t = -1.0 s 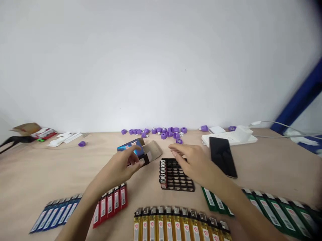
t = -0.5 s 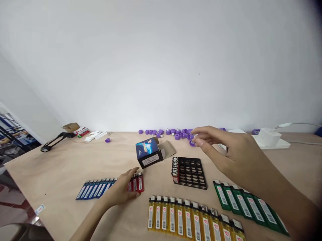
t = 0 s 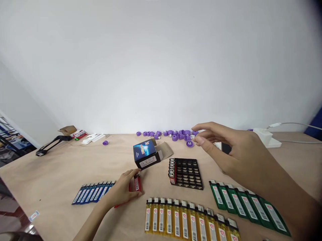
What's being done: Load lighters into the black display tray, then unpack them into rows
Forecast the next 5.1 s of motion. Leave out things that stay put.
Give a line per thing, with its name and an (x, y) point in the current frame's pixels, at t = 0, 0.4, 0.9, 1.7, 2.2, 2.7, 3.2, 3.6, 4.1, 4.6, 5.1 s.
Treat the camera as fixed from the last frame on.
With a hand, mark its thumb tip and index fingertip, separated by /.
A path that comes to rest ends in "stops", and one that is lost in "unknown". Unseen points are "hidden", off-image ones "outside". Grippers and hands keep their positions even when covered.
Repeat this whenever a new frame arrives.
red lighter: (137, 183) (139, 184) (181, 163) (188, 155) (177, 155) (179, 157) (177, 154) (177, 154) (178, 154) (177, 151) (175, 153)
red lighter: (132, 185) (132, 186) (176, 164) (183, 158) (173, 155) (172, 156) (173, 157) (173, 158) (173, 159) (173, 161) (173, 161)
left hand: (138, 192)/(141, 170) (138, 193)/(142, 166) (180, 172)/(180, 136) (175, 157)/(174, 164) (175, 156)/(173, 149) (175, 157)/(174, 151) (174, 157)/(174, 154) (175, 157)/(174, 155) (173, 155)/(174, 158) (171, 158)/(171, 163) (171, 158)/(173, 162)
right hand: (199, 136)/(192, 133) (192, 140)/(184, 137) (174, 150)/(172, 147) (181, 154)/(182, 152) (174, 155)/(172, 152) (173, 153)/(173, 154) (172, 155)/(173, 155) (173, 155)/(172, 155) (174, 157)/(175, 158) (170, 145)/(172, 148) (169, 154)/(170, 153)

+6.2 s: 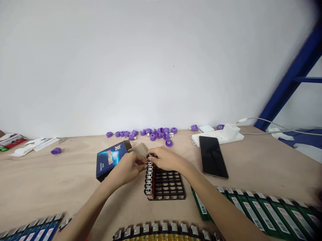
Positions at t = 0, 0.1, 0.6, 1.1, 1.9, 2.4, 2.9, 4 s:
red lighter: hidden hidden hidden outside (79, 230) outside outside outside
red lighter: (60, 237) (60, 237) (60, 237) (60, 237) outside outside outside outside
left hand: (147, 166)/(150, 171) (147, 165)/(150, 170) (147, 166)/(150, 171) (86, 191)/(92, 184) (84, 236)/(87, 204) outside/(110, 216) outside/(181, 180) outside
right hand: (145, 160)/(146, 158) (145, 161)/(146, 159) (146, 165)/(149, 164) (160, 156)/(145, 146) (162, 171)/(146, 152) outside/(165, 208) (181, 228)/(177, 211) outside

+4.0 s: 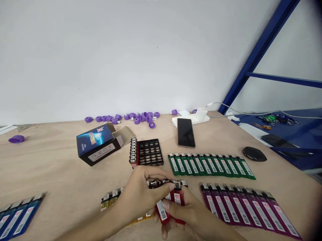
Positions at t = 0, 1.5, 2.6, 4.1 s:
red lighter: (178, 198) (169, 182) (136, 134) (133, 134)
red lighter: (169, 194) (158, 181) (125, 133) (144, 125)
red lighter: (161, 208) (150, 193) (122, 133) (115, 134)
left hand: (176, 184)/(175, 184) (170, 183)/(175, 178) (136, 133)/(134, 138) (122, 137)/(130, 127)
right hand: (161, 204)/(155, 196) (166, 198)/(153, 184) (136, 135)/(137, 138) (146, 121)/(146, 121)

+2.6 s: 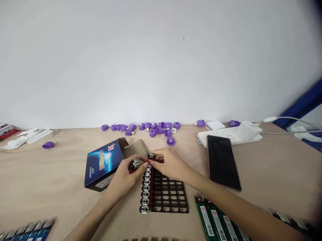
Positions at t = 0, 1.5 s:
red lighter: (151, 159) (147, 167)
red lighter: (137, 163) (162, 155)
red lighter: (132, 167) (124, 173)
left hand: (151, 163)/(149, 166) (131, 173)/(143, 154)
right hand: (150, 161)/(152, 166) (165, 147)/(164, 146)

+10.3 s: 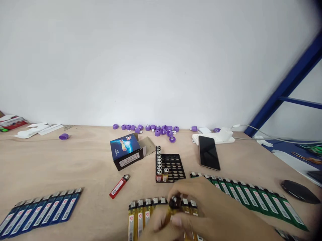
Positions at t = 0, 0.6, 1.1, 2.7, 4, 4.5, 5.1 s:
yellow lighter: (173, 206) (167, 170) stops
yellow lighter: hidden (150, 223) (150, 223) (148, 224) (150, 218) (166, 215) (168, 196)
yellow lighter: hidden (142, 226) (142, 226) (143, 236) (144, 223) (161, 222) (160, 203)
yellow lighter: hidden (135, 228) (135, 228) hidden hidden hidden (155, 209)
left hand: (184, 206)/(186, 223) (155, 181)/(168, 174) (151, 187)/(152, 174) outside/(148, 205) (142, 232)/(155, 184) (160, 217)/(177, 169) (187, 220)/(187, 224)
right hand: (177, 210)/(170, 206) (173, 163)/(166, 165) (180, 174)/(168, 169) unknown

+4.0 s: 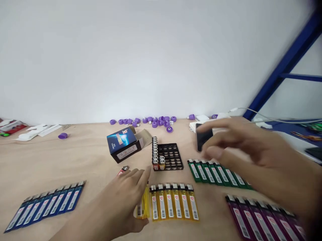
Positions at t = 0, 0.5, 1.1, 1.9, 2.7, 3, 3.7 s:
yellow lighter: (146, 202) (158, 199) (160, 182) (166, 152) (162, 154) stops
yellow lighter: (141, 208) (152, 205) (152, 188) (160, 175) (157, 172) (156, 174) (167, 150)
yellow lighter: hidden hidden (146, 194) (156, 184) (148, 179) (145, 179) (153, 180)
left hand: (140, 215)/(151, 173) (155, 201)/(165, 155) (177, 201)/(178, 205) (144, 185)/(163, 154) (159, 180)/(164, 163) (162, 190)/(156, 197) (144, 181)/(160, 155)

